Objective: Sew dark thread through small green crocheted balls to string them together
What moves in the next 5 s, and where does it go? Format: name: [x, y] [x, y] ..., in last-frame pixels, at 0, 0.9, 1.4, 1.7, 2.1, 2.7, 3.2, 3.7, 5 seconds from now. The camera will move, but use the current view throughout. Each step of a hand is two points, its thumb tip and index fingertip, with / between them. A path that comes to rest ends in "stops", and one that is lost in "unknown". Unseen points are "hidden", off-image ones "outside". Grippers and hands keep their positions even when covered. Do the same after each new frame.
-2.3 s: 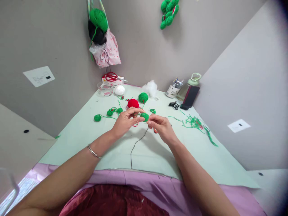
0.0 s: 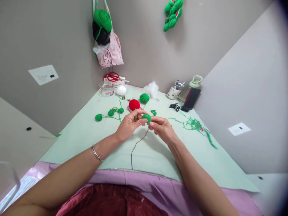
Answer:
small green crocheted ball: [146, 119] [145, 119] [147, 122] [144, 122] [143, 125] [132, 112] [139, 119] [138, 118] [141, 118]
dark thread with needle: [136, 144] [136, 145] [136, 144] [136, 144] [136, 144] [148, 128] [142, 142] [165, 114] [161, 123]
left hand: [148, 119]/[148, 115] [147, 121]/[146, 117] [148, 125]/[148, 119] [147, 124]/[145, 121] [148, 128]/[147, 127] [136, 113]/[133, 113] [144, 121]/[142, 119] [141, 118]/[140, 118] [144, 116]/[147, 116]
right hand: [149, 123]/[147, 122] [148, 122]/[148, 120] [149, 121]/[148, 119] [148, 120]/[146, 119] [146, 122]/[145, 125] [203, 106]/[209, 116] [145, 120]/[142, 125] [206, 106]/[197, 113] [173, 107]/[167, 108]

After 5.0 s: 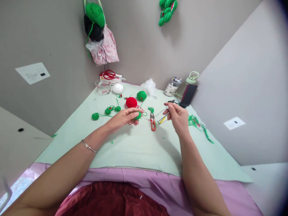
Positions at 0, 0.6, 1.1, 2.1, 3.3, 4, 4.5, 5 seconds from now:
small green crocheted ball: [137, 116] [138, 115] [140, 119] [137, 111] [139, 114] [139, 115] [140, 119] [141, 121]
dark thread with needle: [158, 120] [144, 129] [148, 128] [143, 133] stops
left hand: [140, 113]/[144, 113] [141, 115]/[142, 116] [143, 122]/[144, 118] [140, 115]/[139, 106] [142, 116]/[140, 112] [142, 119]/[141, 114] [142, 123]/[144, 118] [144, 126]/[144, 122]
right hand: [169, 104]/[164, 105] [156, 107]/[149, 109] [153, 113]/[150, 120] [148, 115]/[145, 116] [142, 120]/[142, 123] [141, 119]/[146, 121] [145, 116]/[145, 119] [152, 114]/[152, 117]

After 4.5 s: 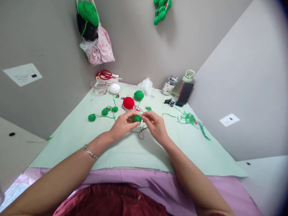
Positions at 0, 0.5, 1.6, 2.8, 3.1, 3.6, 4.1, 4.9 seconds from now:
small green crocheted ball: [137, 119] [138, 121] [133, 113] [135, 116] [135, 116] [135, 115] [139, 117] [135, 114]
dark thread with needle: [141, 133] [142, 131] [132, 125] [142, 121] [150, 122] [141, 123] [153, 130] [151, 136]
red-handled thread snips: [150, 126] [150, 126] [150, 126] [150, 119] [160, 111] stops
yellow crochet hook: [161, 119] [161, 119] [161, 119] [168, 119] [169, 119] [170, 121] stops
left hand: [140, 123]/[141, 118] [141, 126]/[142, 122] [136, 115]/[137, 110] [138, 119]/[140, 116] [138, 119]/[140, 116] [138, 119]/[139, 113] [140, 122]/[144, 114] [137, 117]/[138, 111]
right hand: [141, 116]/[142, 118] [148, 113]/[148, 116] [142, 115]/[137, 118] [146, 124]/[144, 128] [166, 110]/[164, 113] [143, 121]/[139, 127] [156, 112]/[153, 117] [140, 119]/[136, 125]

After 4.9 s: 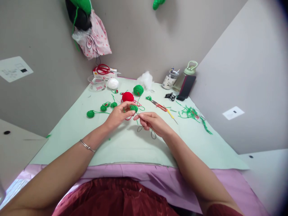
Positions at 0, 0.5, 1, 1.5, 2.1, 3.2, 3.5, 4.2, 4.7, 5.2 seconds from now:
small green crocheted ball: [134, 109] [135, 112] [134, 110] [134, 109] [133, 108] [135, 110] [136, 111] [136, 112] [138, 116] [135, 113]
dark thread with needle: [151, 131] [148, 128] [148, 126] [147, 127] [148, 127] [146, 125] [146, 125] [148, 127] [146, 125] [148, 118]
left hand: [136, 112]/[137, 106] [138, 114]/[140, 109] [135, 109]/[139, 106] [135, 108]/[137, 106] [136, 109]/[136, 105] [136, 111]/[136, 107] [137, 111]/[137, 108] [139, 114]/[138, 109] [141, 119]/[142, 115] [137, 112]/[138, 114]
right hand: [139, 114]/[135, 120] [143, 111]/[138, 115] [147, 108]/[145, 110] [140, 115]/[141, 116] [139, 116]/[140, 118] [139, 114]/[139, 116] [140, 114]/[140, 116] [140, 113]/[142, 113] [154, 103]/[155, 105] [177, 97]/[179, 102]

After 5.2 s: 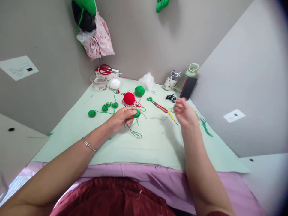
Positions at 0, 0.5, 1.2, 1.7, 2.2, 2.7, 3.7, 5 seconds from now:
dark thread with needle: [149, 119] [150, 108] [142, 121] [154, 105] [163, 120] [147, 125] [146, 126] [145, 126]
left hand: [139, 112]/[139, 114] [138, 112]/[137, 113] [137, 110]/[139, 113] [136, 109]/[137, 111] [137, 110]/[138, 110] [138, 113]/[141, 108] [138, 114]/[141, 108] [141, 117]/[141, 112]
right hand: [178, 99]/[180, 104] [166, 102]/[166, 105] [149, 108]/[146, 109] [178, 94]/[177, 101] [169, 100]/[164, 100] [151, 112]/[148, 113] [149, 114]/[146, 117] [143, 114]/[144, 115]

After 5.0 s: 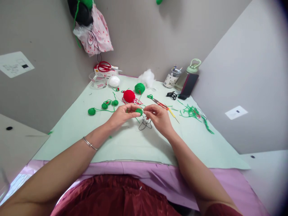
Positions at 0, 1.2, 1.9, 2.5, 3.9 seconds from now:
small green crocheted ball: [139, 112] [129, 105] [122, 103] [136, 112] [136, 106]
dark thread with needle: [145, 124] [155, 117] [179, 103] [150, 131] [151, 129]
left hand: [142, 114]/[141, 109] [132, 107]/[130, 103] [126, 105]/[124, 102] [142, 116]/[140, 109] [138, 111]/[139, 102]
right hand: [143, 112]/[144, 112] [186, 94]/[184, 95] [242, 105]/[242, 116] [143, 114]/[142, 113] [154, 106]/[148, 101]

